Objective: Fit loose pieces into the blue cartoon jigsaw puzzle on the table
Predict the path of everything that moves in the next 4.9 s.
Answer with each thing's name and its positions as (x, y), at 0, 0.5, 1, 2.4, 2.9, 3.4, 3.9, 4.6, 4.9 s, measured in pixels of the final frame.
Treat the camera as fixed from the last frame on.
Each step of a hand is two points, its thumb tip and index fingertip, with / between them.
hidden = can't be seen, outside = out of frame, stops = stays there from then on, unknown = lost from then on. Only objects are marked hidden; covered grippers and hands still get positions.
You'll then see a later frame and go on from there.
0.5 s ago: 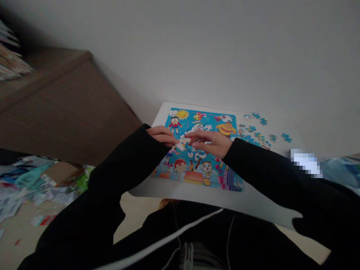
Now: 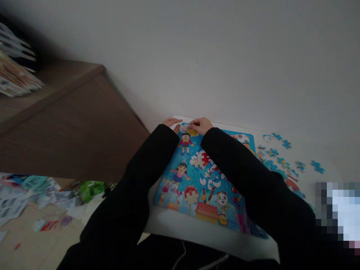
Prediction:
left hand: (180, 124)/(182, 121) (185, 131)/(186, 130) (187, 133)/(187, 130) (186, 136)/(186, 132) (185, 135)/(185, 132) (185, 136)/(186, 132) (187, 137)/(181, 127) (189, 136)/(184, 127) (189, 136)/(185, 127)
right hand: (188, 126)/(187, 126) (189, 127)/(187, 126) (190, 127)/(189, 127) (187, 128)/(186, 125) (190, 127)/(187, 127) (187, 132)/(185, 131) (193, 138)/(190, 130) (193, 136)/(189, 130) (207, 161)/(199, 152)

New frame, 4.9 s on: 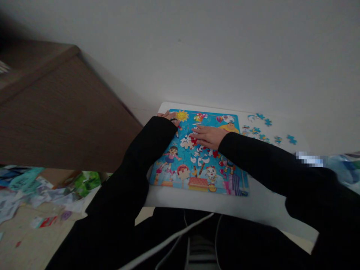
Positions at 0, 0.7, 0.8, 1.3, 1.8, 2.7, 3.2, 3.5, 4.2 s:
red and peach puzzle piece: (183, 173) (184, 173) (184, 172) (192, 179) (198, 191) (259, 187) stops
left hand: (179, 122)/(175, 113) (178, 188)/(176, 172) (179, 191)/(175, 177) (188, 210)/(191, 204) (192, 207)/(199, 203) (215, 192)/(220, 186) (215, 192)/(220, 186) (216, 195)/(221, 187) (202, 196)/(202, 186)
right hand: (196, 143)/(189, 136) (186, 178)/(182, 168) (186, 177)/(185, 170) (192, 179)/(194, 179) (194, 197)/(201, 193) (282, 182)/(277, 184) (278, 192)/(270, 182) (277, 194)/(270, 185) (253, 190)/(244, 181)

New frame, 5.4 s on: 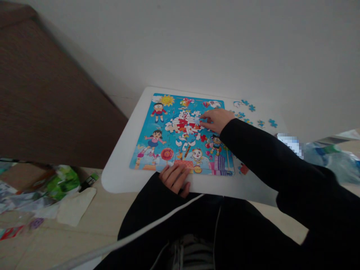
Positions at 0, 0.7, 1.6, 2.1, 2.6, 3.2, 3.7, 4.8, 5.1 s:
pale blue and red puzzle piece: (196, 120) (201, 114) (163, 161) (163, 160) (163, 160) (170, 163) hidden hidden hidden
left hand: (187, 181)/(189, 171) (178, 189)/(180, 179) (158, 181)/(157, 171) (162, 178)/(159, 166) (168, 175)/(162, 164) (170, 174)/(168, 164) (177, 175)/(178, 167) (185, 166)/(182, 156) (185, 164)/(182, 158)
right hand: (201, 123)/(201, 119) (197, 123)/(198, 117) (167, 157)/(164, 155) (163, 164)/(164, 160) (165, 164)/(168, 166) (220, 163)/(213, 159) (216, 169)/(211, 166) (184, 152)/(182, 143) (184, 151)/(184, 146)

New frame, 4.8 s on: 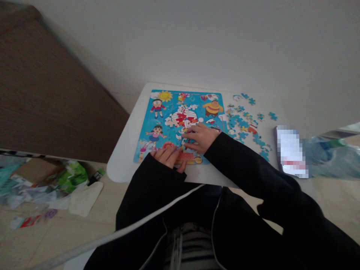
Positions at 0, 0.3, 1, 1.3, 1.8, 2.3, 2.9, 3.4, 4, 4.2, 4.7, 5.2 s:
blue and white puzzle piece: hidden hidden (180, 133) (180, 133) (180, 125) (186, 127) (192, 126) (187, 130) (186, 135) (188, 135) hidden hidden
left hand: (183, 158)/(181, 149) (183, 156)/(181, 151) (169, 129)/(168, 119) (172, 127)/(173, 122) (175, 120)/(175, 123) (182, 127)/(181, 131) (180, 130)/(179, 125) (181, 130)/(174, 125) (182, 132)/(182, 122) stops
right hand: (184, 145)/(182, 137) (183, 144)/(183, 139) (184, 142)/(183, 140) (185, 141)/(183, 140) (188, 134)/(184, 127) (191, 128)/(189, 124) (196, 124)/(196, 123) (191, 131)/(190, 129) (187, 142)/(186, 136) (191, 139)/(189, 132) (188, 108)/(184, 106) (186, 113)/(182, 113)

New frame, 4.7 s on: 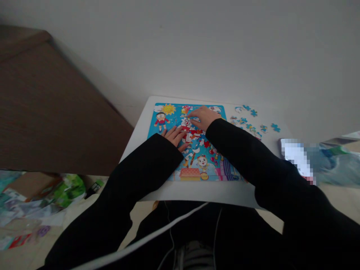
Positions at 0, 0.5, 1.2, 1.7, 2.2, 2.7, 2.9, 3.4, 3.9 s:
left hand: (187, 144)/(186, 131) (189, 145)/(186, 134) (190, 150)/(192, 138) (189, 151)/(189, 138) (186, 159)/(189, 146) (191, 158)/(194, 149) (190, 155)/(193, 147) (196, 165)/(202, 156) (199, 180)/(205, 161)

